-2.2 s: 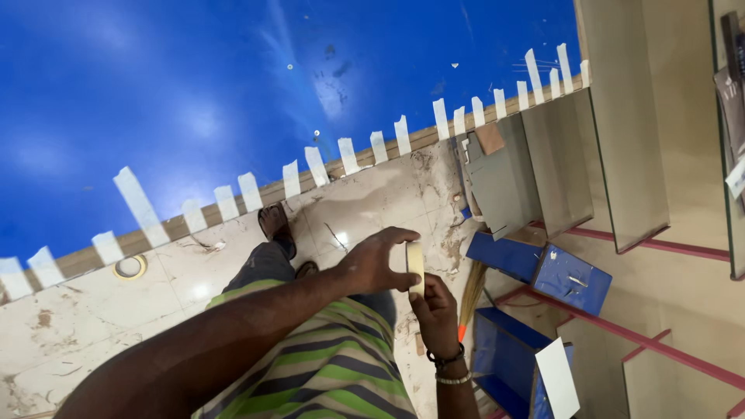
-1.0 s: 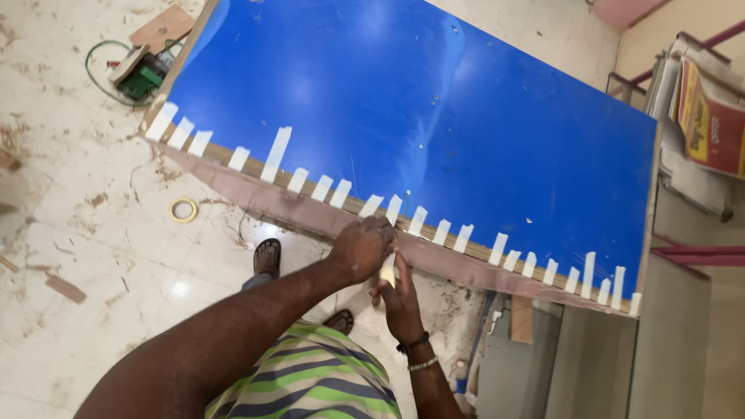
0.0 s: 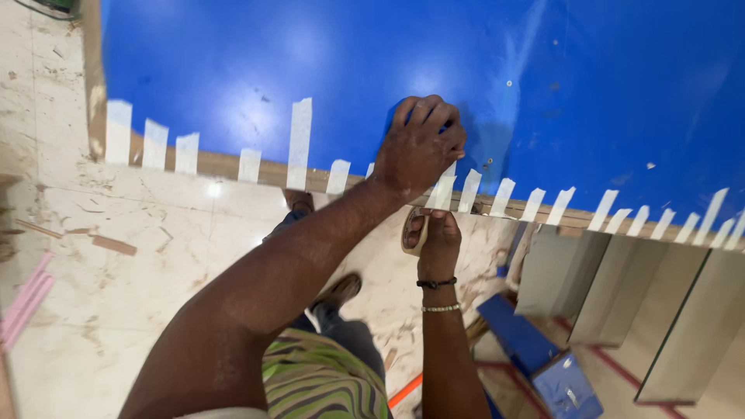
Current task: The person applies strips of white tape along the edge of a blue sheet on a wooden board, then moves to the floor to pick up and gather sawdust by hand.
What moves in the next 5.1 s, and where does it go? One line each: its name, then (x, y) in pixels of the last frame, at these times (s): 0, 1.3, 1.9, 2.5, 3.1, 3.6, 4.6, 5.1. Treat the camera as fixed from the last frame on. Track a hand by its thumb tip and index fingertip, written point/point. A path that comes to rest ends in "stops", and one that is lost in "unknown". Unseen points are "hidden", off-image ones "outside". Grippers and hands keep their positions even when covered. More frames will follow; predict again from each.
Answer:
roll of masking tape: (413, 230) (392, 209) (445, 327) (559, 270) (629, 167) (600, 136) stops
strip of white tape: (442, 190) (441, 185) (445, 189) (443, 174) (443, 174) (443, 174) hidden hidden
left hand: (462, 158)/(458, 138) (434, 186)/(449, 118) (442, 196)/(461, 131) (495, 207)/(517, 148) (504, 185)/(522, 124) (434, 260)/(468, 236) (17, 110)/(102, 98) outside
right hand: (439, 210)/(424, 214) (420, 170)/(425, 171) (455, 310)/(454, 294) (553, 262)/(554, 232) (595, 183)/(631, 131) (446, 306)/(427, 248) outside outside

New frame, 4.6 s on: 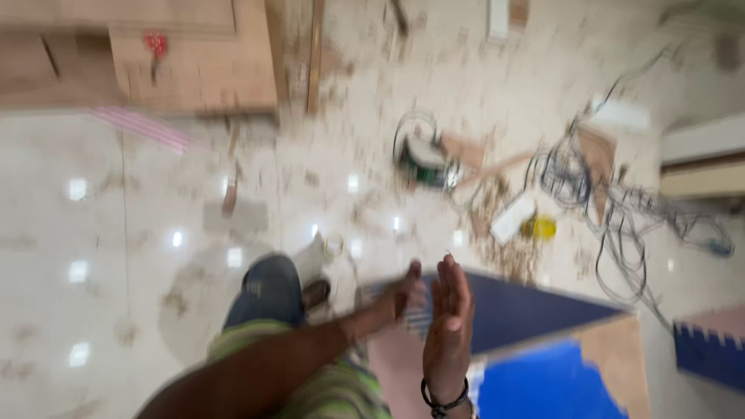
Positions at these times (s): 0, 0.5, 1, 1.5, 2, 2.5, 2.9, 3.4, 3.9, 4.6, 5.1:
yellow glue tub with a stick: (541, 227) (541, 227) (541, 227) (541, 227) (541, 227) (541, 227) (541, 227) (541, 227) (541, 227) (541, 227) (524, 225)
left hand: (428, 280)/(428, 293) (488, 126)/(514, 144) (559, 95)/(533, 82) outside (663, 3)/(683, 35) (697, 68)/(668, 97) (644, 40)/(610, 87) (657, 68)/(618, 69) (649, 149)/(628, 149) (583, 213)/(574, 210) (521, 247)/(520, 255)
right hand: (458, 316)/(455, 267) (500, 125)/(495, 107) (571, 31)/(525, 33) outside outside (705, 49)/(679, 62) (626, 98)/(599, 126) (673, 37)/(648, 63) (701, 114)/(679, 132) (626, 232)/(611, 235) (513, 211)/(496, 221)

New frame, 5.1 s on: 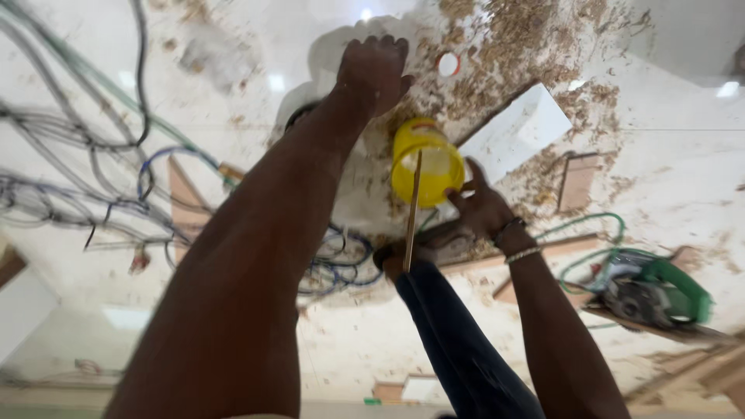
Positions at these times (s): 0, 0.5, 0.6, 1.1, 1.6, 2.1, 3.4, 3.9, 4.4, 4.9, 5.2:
yellow glue tub with a stick: (426, 165) (600, 151) (659, 146) (702, 153) stops
left hand: (409, 83)/(397, 51) (502, 40)/outside (529, 23)/(558, 11) (536, 6)/outside outside (651, 41)/(675, 27) outside outside outside outside (732, 44)/outside
right hand: (449, 194)/(473, 158) (624, 169)/(619, 154) (669, 169)/(664, 158) (734, 167)/(735, 171) outside (685, 66)/outside outside outside outside (735, 176)/outside (710, 157)/outside

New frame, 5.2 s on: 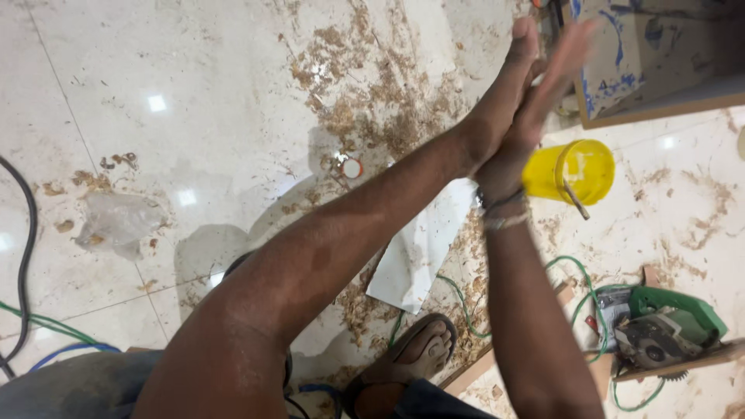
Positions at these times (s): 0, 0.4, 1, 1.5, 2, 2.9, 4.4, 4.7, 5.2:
pinch of sawdust: hidden hidden hidden hidden hidden (426, 132) hidden (399, 164) (345, 128)
left hand: (515, 70)/(552, 37) (515, 64)/(556, 63) (518, 97)/(534, 144) (424, 138)/(429, 135) (372, 98)/(363, 122) (422, 91)/(425, 112) (382, 71)/(386, 112) (367, 59)/(370, 104) (332, 51)/(337, 96)
right hand: (562, 139)/(577, 48) (568, 149)/(581, 55) (606, 113)/(583, 45) (486, 112)/(474, 112) (377, 166)/(380, 126) (430, 128)/(425, 115) (384, 187)/(384, 177) (392, 165)/(394, 141) (342, 145)/(333, 114)

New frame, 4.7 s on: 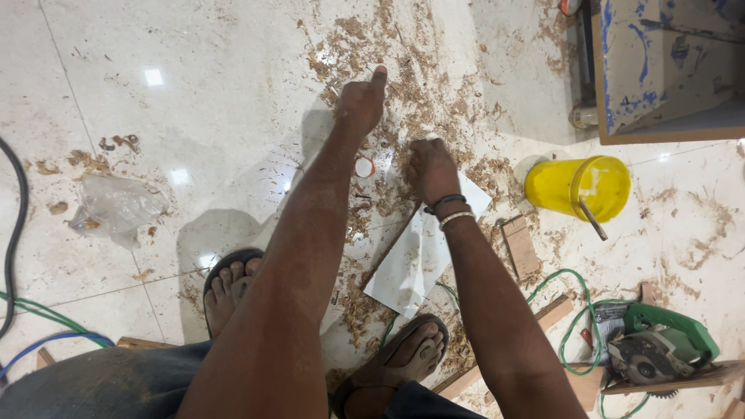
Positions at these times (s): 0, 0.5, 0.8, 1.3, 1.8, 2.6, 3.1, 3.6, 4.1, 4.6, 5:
pinch of sawdust: (411, 166) (358, 125) (383, 133) (457, 144) (471, 131) (483, 115) (465, 122) (471, 126) (476, 124) (469, 125) (477, 117)
left hand: (387, 55)/(386, 102) (351, 43)/(352, 91) (363, 46)/(364, 91) (441, 69)/(436, 107) (440, 77)/(441, 111) (466, 81)/(465, 102) (474, 114)/(470, 107) (475, 111)/(474, 108) (484, 109)/(482, 113) (469, 108)/(462, 109) (480, 102)/(470, 121)
right hand: (404, 166)/(408, 142) (354, 142)/(348, 110) (388, 134)/(381, 123) (463, 130)/(458, 115) (477, 116)/(464, 126) (492, 100)/(479, 129) (469, 109)/(457, 114) (475, 117)/(471, 119) (483, 110)/(477, 117) (477, 116)/(470, 115) (481, 106)/(474, 129)

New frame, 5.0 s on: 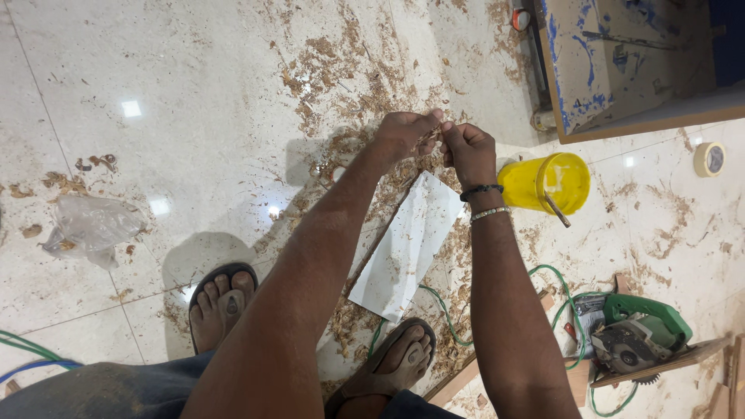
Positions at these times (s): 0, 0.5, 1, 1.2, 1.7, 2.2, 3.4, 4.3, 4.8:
clump of wood shavings: hidden hidden hidden hidden hidden (403, 160) (450, 140) (456, 143) (456, 138)
left hand: (444, 112)/(438, 130) (440, 118)/(420, 112) (442, 123)/(428, 126) (432, 122)/(409, 119) (402, 98)/(408, 122) (350, 70)/(351, 93) (422, 113)/(426, 134) (454, 130)/(429, 119) (454, 121)/(438, 118)
right hand: (445, 115)/(442, 137) (439, 126)/(437, 130) (435, 132)/(434, 121) (434, 130)/(434, 128) (396, 136)/(395, 122) (390, 178)/(399, 163) (452, 137)/(450, 133) (460, 138)/(459, 132) (460, 134)/(459, 128)

